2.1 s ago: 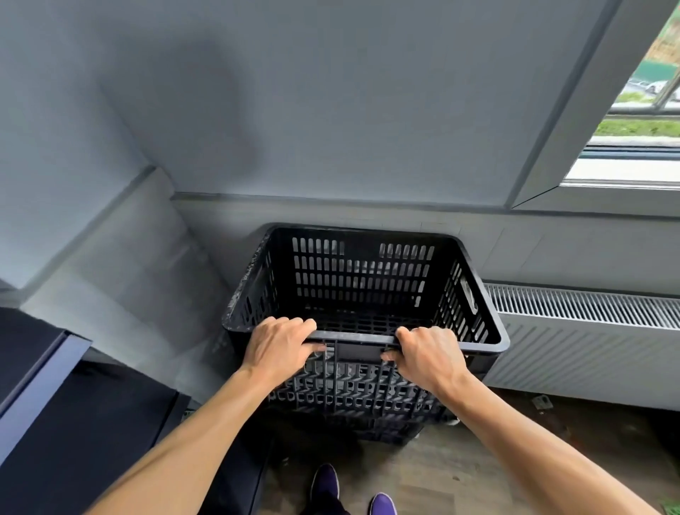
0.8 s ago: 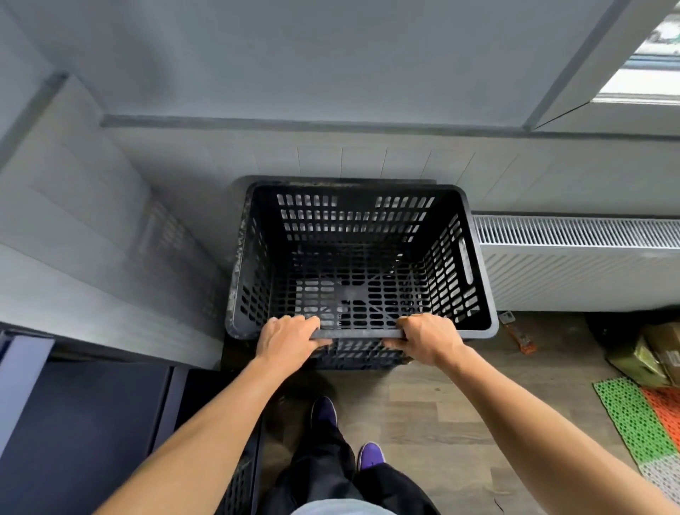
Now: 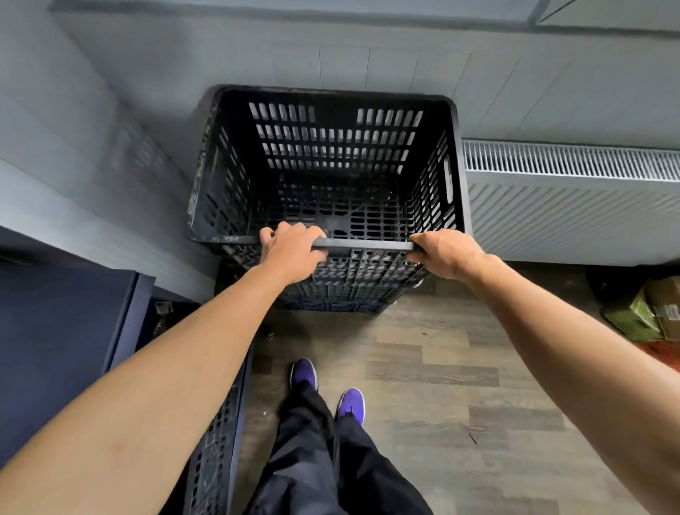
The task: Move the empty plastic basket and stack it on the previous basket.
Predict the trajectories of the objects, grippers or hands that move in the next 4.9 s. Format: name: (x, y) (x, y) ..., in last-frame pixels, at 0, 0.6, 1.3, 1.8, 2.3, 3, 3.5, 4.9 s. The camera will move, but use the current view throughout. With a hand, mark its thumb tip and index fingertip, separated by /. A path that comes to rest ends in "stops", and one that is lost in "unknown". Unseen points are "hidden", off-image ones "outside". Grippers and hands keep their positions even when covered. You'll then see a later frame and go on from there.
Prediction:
black plastic basket with rounded rim: (331, 186) (330, 186) (334, 191) (333, 191) (334, 186) (330, 187) (329, 186) (337, 199)
left hand: (327, 246)/(324, 239) (319, 242)/(312, 245) (252, 246)/(245, 241) (252, 244)/(249, 236) (281, 242)/(273, 234) (279, 252)/(273, 233) (274, 240)/(275, 232) (196, 475)/(184, 437)
right hand: (407, 253)/(417, 251) (409, 247)/(414, 243) (357, 250)/(359, 244) (355, 250)/(362, 239) (362, 249)/(371, 241) (362, 256)/(378, 245) (362, 251)/(382, 242) (227, 457)/(210, 423)

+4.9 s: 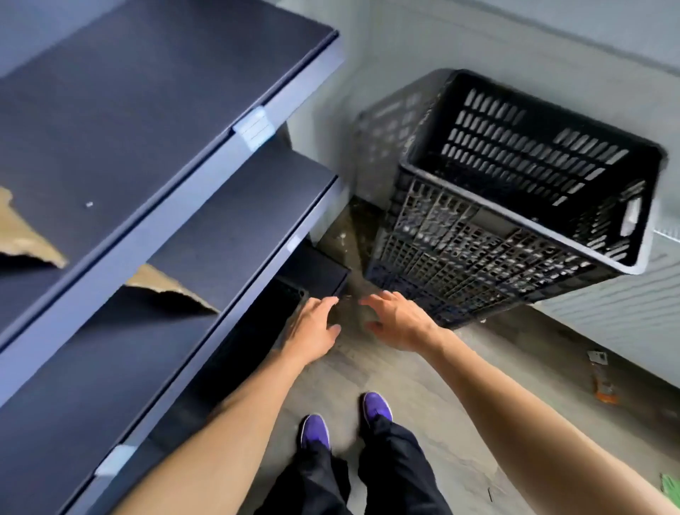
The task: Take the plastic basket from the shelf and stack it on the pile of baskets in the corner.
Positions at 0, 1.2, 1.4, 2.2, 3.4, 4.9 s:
black plastic basket with corner posts and emblem: (258, 327) (258, 327) (230, 331) (257, 340) (404, 359) (601, 178)
left hand: (339, 323)/(336, 296) (264, 402)/(244, 382) (261, 396)/(244, 382) (251, 404)/(242, 392) (362, 476)/(358, 456) (534, 247)/(513, 204)
right hand: (368, 323)/(360, 296) (302, 361)/(285, 341) (291, 348)/(270, 328) (287, 358)/(289, 343) (467, 491)/(479, 481) outside

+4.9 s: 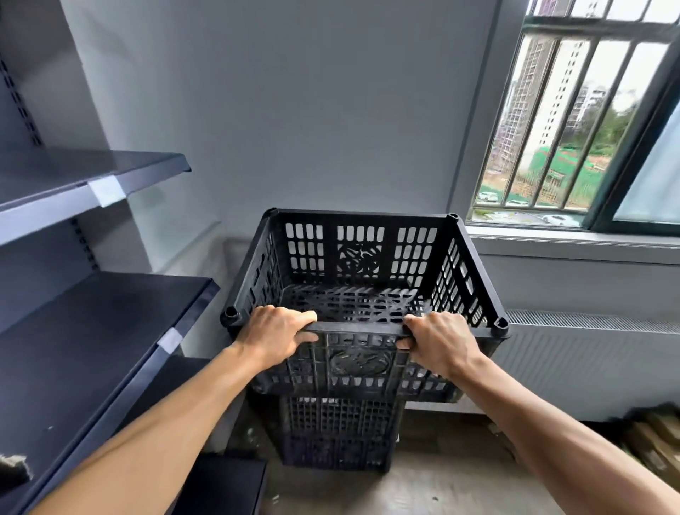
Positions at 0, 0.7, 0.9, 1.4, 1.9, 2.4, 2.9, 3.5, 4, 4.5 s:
black plastic basket with corner posts and emblem: (361, 303) (364, 259) (365, 256) (360, 252) (355, 252) stops
left hand: (320, 334)/(306, 322) (334, 278)/(324, 270) (335, 269)/(329, 259) (332, 262)/(325, 255) (330, 262)/(325, 255) (326, 263)/(322, 254) (328, 262)/(321, 257) stops
right hand: (400, 334)/(409, 328) (392, 275)/(396, 275) (386, 268)/(394, 268) (381, 264)/(391, 262) (378, 266)/(388, 262) (376, 269)/(386, 266) stops

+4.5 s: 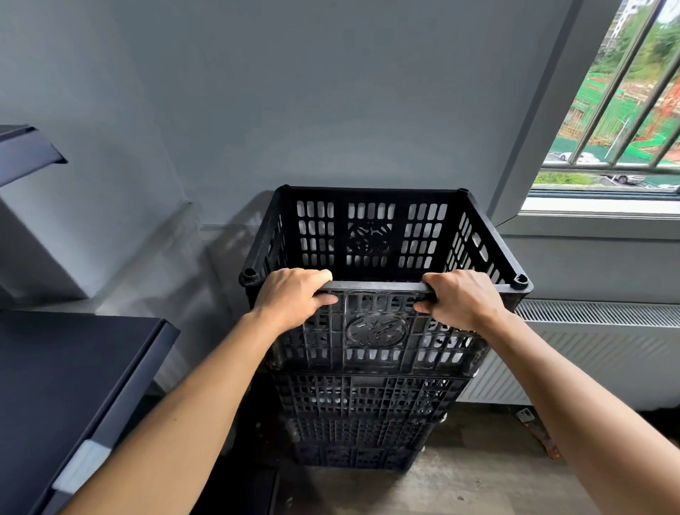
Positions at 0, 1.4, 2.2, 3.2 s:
left hand: (338, 295)/(324, 284) (335, 317)/(333, 270) (305, 300)/(296, 277) (256, 257)/(247, 240)
right hand: (415, 301)/(435, 295) (419, 329)/(426, 265) (467, 312)/(463, 270) (361, 284)/(372, 284)

